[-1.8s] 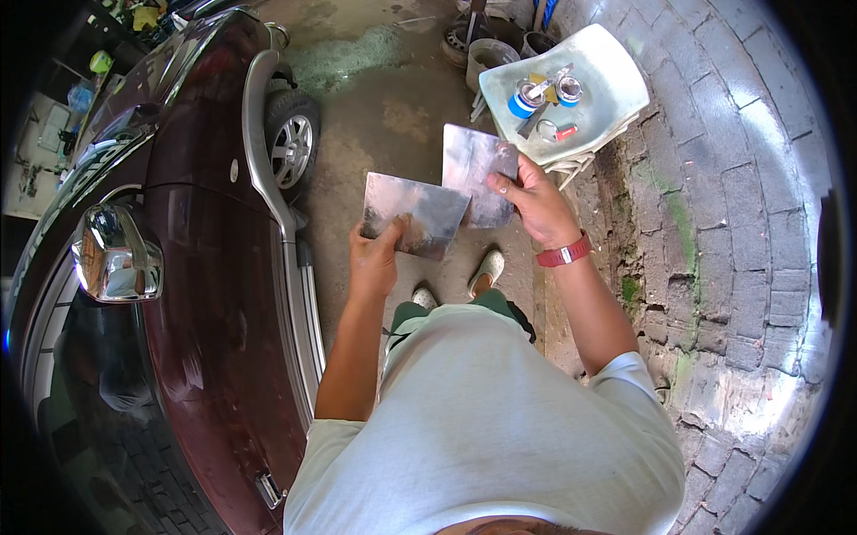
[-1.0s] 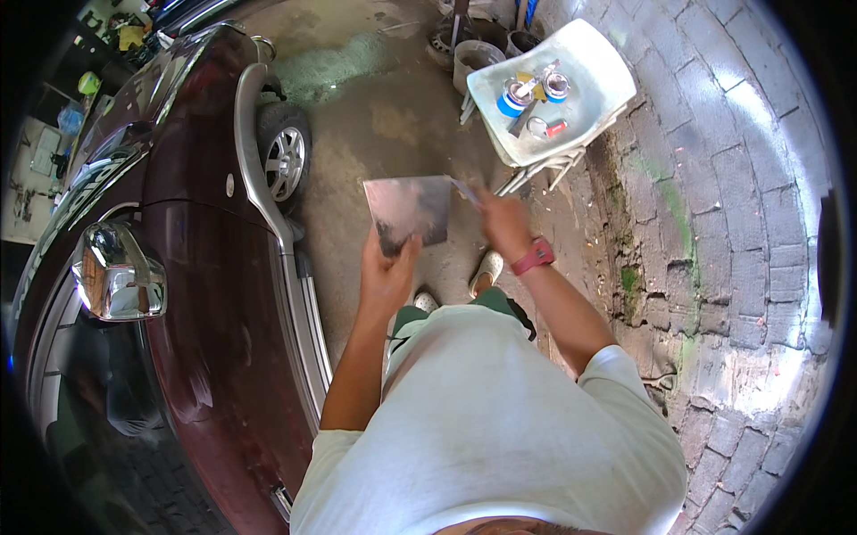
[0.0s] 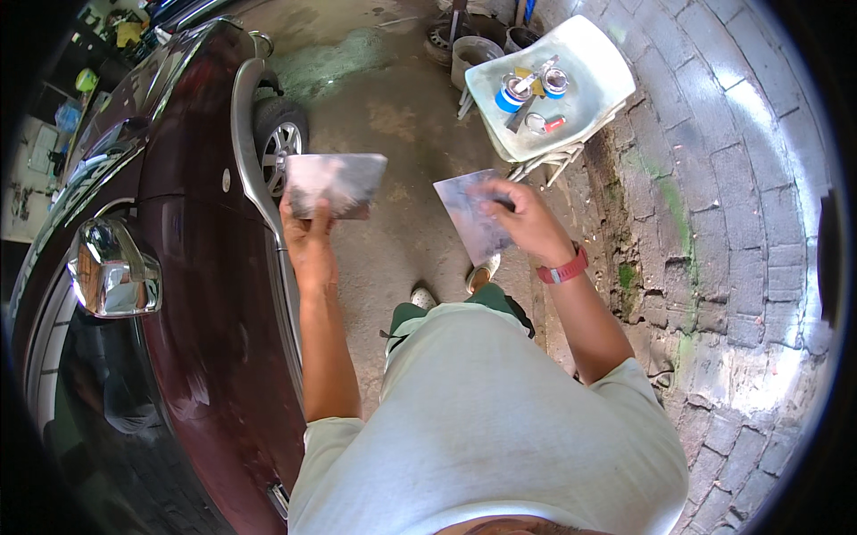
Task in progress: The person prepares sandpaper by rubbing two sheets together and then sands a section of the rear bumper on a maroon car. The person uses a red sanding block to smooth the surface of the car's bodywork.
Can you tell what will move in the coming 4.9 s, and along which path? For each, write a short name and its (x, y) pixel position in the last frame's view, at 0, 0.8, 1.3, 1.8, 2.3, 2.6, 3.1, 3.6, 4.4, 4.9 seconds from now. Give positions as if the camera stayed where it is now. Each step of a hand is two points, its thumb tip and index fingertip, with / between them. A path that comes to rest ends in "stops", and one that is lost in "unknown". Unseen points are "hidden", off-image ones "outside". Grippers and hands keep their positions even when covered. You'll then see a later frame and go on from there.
metal putty spreader with dark patch: (333, 185) (427, 175) (439, 225) (427, 203) (425, 183) (431, 192) (384, 181) (431, 204) (347, 170) (445, 156)
grey metal putty spreader: (474, 214) (464, 230) (531, 133) (529, 129) (488, 190) (464, 204) (479, 211) (496, 208) (469, 223) (462, 217)
left hand: (325, 199)/(297, 181) (418, 198)/(419, 202) (433, 221)/(430, 222) (424, 212)/(401, 173) (419, 200)/(426, 187) (428, 213)/(443, 217) (389, 193)/(389, 185) (424, 221)/(414, 196) (337, 184)/(322, 169) (445, 190)/(444, 197)
right hand: (477, 205)/(474, 191) (477, 223)/(475, 215) (570, 141)/(567, 126) (563, 138)/(561, 119) (503, 187)/(503, 181) (481, 191)/(481, 182) (486, 222)/(475, 201) (507, 199)/(500, 185) (475, 218)/(469, 206) (480, 207)/(473, 199)

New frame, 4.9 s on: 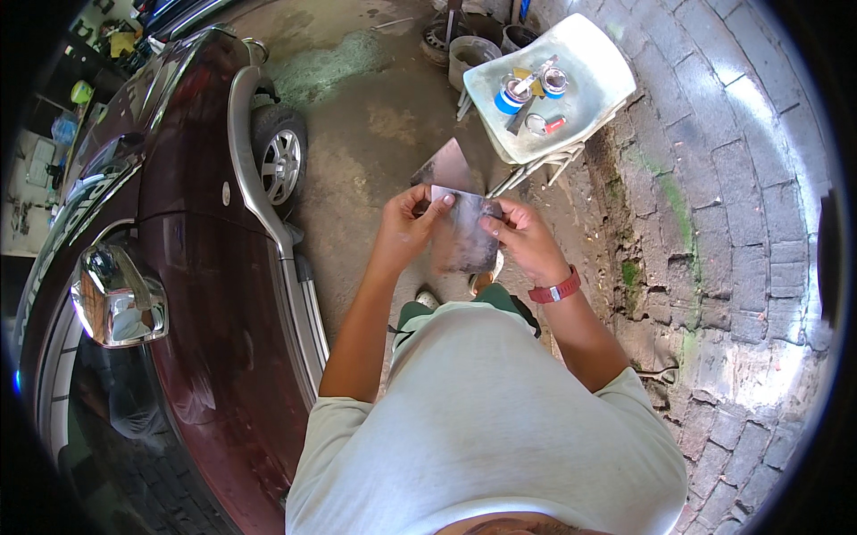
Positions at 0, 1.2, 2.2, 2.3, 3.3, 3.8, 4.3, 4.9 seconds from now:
metal putty spreader with dark patch: (447, 169) (517, 123) (463, 118) (453, 116) (487, 91) (503, 80) (505, 87) (509, 81)
grey metal putty spreader: (466, 230) (514, 94) (463, 97) (453, 95) (464, 79) (479, 66) (483, 75) (485, 64)
long putty-covered stir stick: (536, 75) (536, 75) (551, 75) (534, 76) (549, 70) (559, 50) (551, 78) (553, 68)
left hand: (448, 203)/(447, 210) (505, 111)/(508, 114) (438, 113)/(441, 113) (439, 111)/(443, 111) (477, 89)/(476, 92) (493, 76)/(493, 78) (495, 79)/(490, 87) (499, 76)/(494, 80)
right hand: (484, 220)/(477, 212) (525, 90)/(521, 98) (529, 82)/(531, 87) (530, 83)/(531, 88) (559, 75)/(555, 80) (576, 66)/(569, 60) (572, 108)/(562, 97) (558, 76)/(555, 77)

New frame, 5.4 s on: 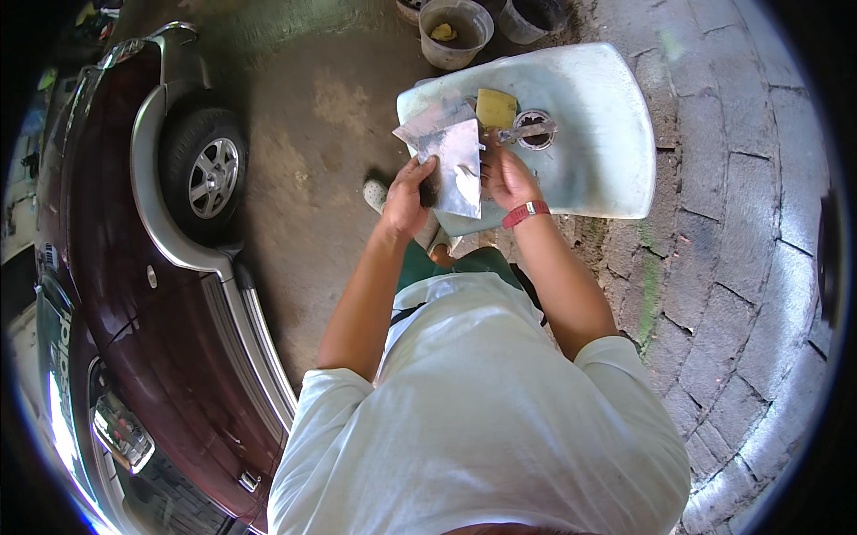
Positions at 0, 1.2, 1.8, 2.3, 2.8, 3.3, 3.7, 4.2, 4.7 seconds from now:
metal putty spreader with dark patch: (450, 169) (458, 156) (405, 204) (389, 191) (423, 145) (445, 130) (439, 126) (409, 169) (453, 179)
grey metal putty spreader: (431, 120) (419, 125) (426, 174) (360, 180) (389, 135) (417, 108) (405, 109) (432, 129) (430, 140)
long putty-covered stir stick: (517, 132) (551, 150) (551, 150) (504, 133) (527, 149) (538, 151) (528, 144) (508, 138) (506, 136)
left hand: (433, 158)/(443, 150) (424, 144)/(429, 124) (387, 199)/(399, 191) (370, 185)/(379, 181) (407, 142)/(412, 143) (432, 122)/(440, 121) (418, 122)/(425, 120) (388, 165)/(407, 154) (420, 162)/(421, 140)
right hand: (491, 133)/(478, 134) (525, 196)/(512, 169) (476, 159)/(473, 154) (502, 122)/(497, 128) (565, 147)/(554, 146) (586, 146)/(575, 144) (555, 132)/(542, 132) (502, 136)/(494, 136) (522, 166)/(502, 138)

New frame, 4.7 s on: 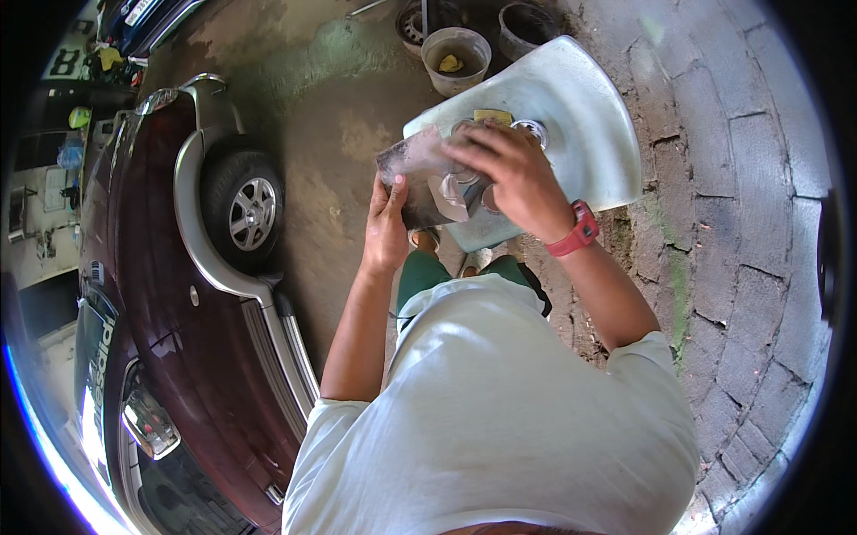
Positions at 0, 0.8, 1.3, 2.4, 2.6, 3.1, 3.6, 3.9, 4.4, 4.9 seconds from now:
metal putty spreader with dark patch: (431, 187) (420, 233) (397, 270) (374, 398) (373, 418) (373, 432) (374, 431) (372, 428) (371, 412) (372, 403)
grey metal putty spreader: (403, 155) (477, 196) (421, 240) (346, 382) (343, 405) (342, 422) (344, 419) (342, 413) (344, 392) (344, 379)
red hardener tube: (524, 197) (524, 197) (515, 202) (377, 404) (370, 432) (369, 446) (374, 440) (373, 437) (368, 424) (366, 424)
left hand: (397, 175)/(403, 158) (400, 231)/(412, 219) (380, 271)/(391, 264) (358, 406)/(366, 388) (358, 425)/(365, 409) (360, 437)/(365, 424) (359, 435)/(365, 422) (356, 432)/(363, 418) (354, 418)/(363, 401) (353, 408)/(362, 392)
right hand: (487, 165)/(460, 143) (480, 216)/(486, 187) (518, 207)/(513, 199) (386, 393)/(395, 387) (372, 421)/(384, 411) (374, 438)/(383, 428) (379, 432)/(387, 422) (378, 426)/(384, 418) (379, 409)/(383, 405) (375, 403)/(380, 399)

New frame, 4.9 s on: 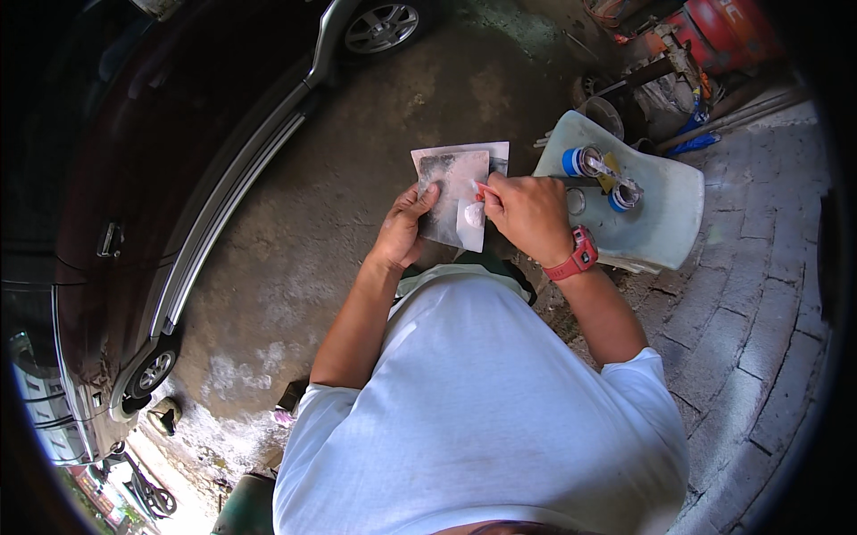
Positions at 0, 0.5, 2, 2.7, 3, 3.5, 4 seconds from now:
metal putty spreader with dark patch: (454, 199) (446, 199) (464, 201) (438, 198) (432, 204) (472, 198) (425, 187)
grey metal putty spreader: (474, 150) (456, 148) (468, 153) (468, 180) (457, 186) (490, 164) (489, 101)
red hardener tube: (486, 194) (502, 176) (509, 189) (556, 216) (568, 218) (584, 217) (584, 217)
left hand: (435, 183)/(451, 182) (428, 184)/(444, 181) (449, 184)/(461, 185) (427, 188)/(429, 186) (420, 196)/(422, 193) (453, 195)/(460, 187) (412, 196)/(395, 178)
right hand: (491, 193)/(500, 195) (507, 182)/(511, 186) (502, 196)/(507, 193) (545, 216)/(552, 216) (561, 226)/(567, 217) (537, 194)/(534, 183) (501, 118)/(477, 87)

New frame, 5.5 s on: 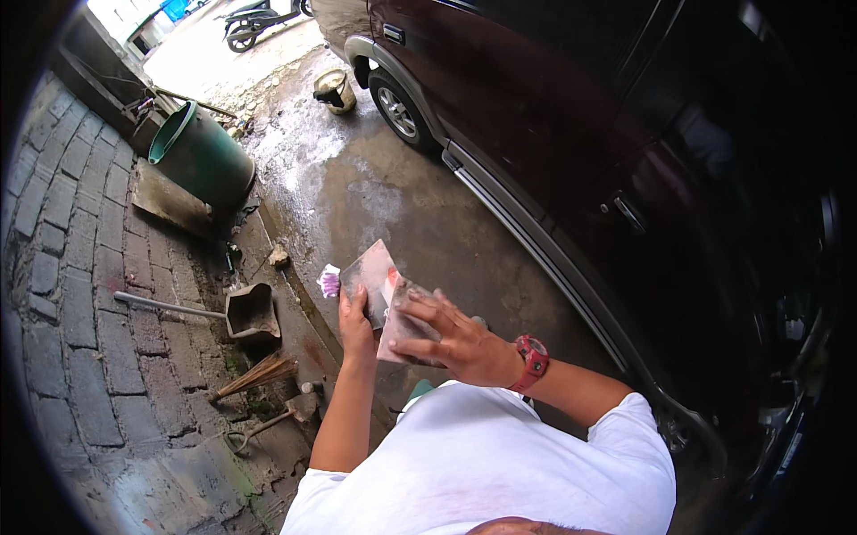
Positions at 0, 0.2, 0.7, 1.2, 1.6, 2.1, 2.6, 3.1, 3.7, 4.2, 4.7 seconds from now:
metal putty spreader with dark patch: (371, 281) (397, 241) (327, 162) (295, 138) (269, 133) (302, 75) (290, 73) (279, 65) (247, 78) (259, 56) (263, 40)
grey metal putty spreader: (412, 324) (439, 231) (374, 182) (333, 111) (305, 105) (335, 60) (320, 45) (293, 50) (263, 62) (276, 37) (282, 27)
left hand: (361, 285)/(360, 269) (379, 242)/(378, 229) (307, 165)/(304, 164) (281, 136)/(289, 136) (260, 131)/(260, 132) (294, 73)/(292, 77) (283, 71)/(282, 74) (269, 65)/(271, 68) (238, 77)/(238, 84) (253, 55)/(253, 57) (257, 39)/(257, 44)
right hand: (433, 343)/(402, 339) (452, 261)/(428, 235) (376, 173)/(367, 165) (335, 119)/(330, 107) (305, 121)/(286, 116) (340, 68)/(323, 64) (328, 55)/(311, 50) (297, 50)/(292, 43) (268, 66)/(253, 69) (282, 42)/(269, 42) (284, 30)/(273, 32)

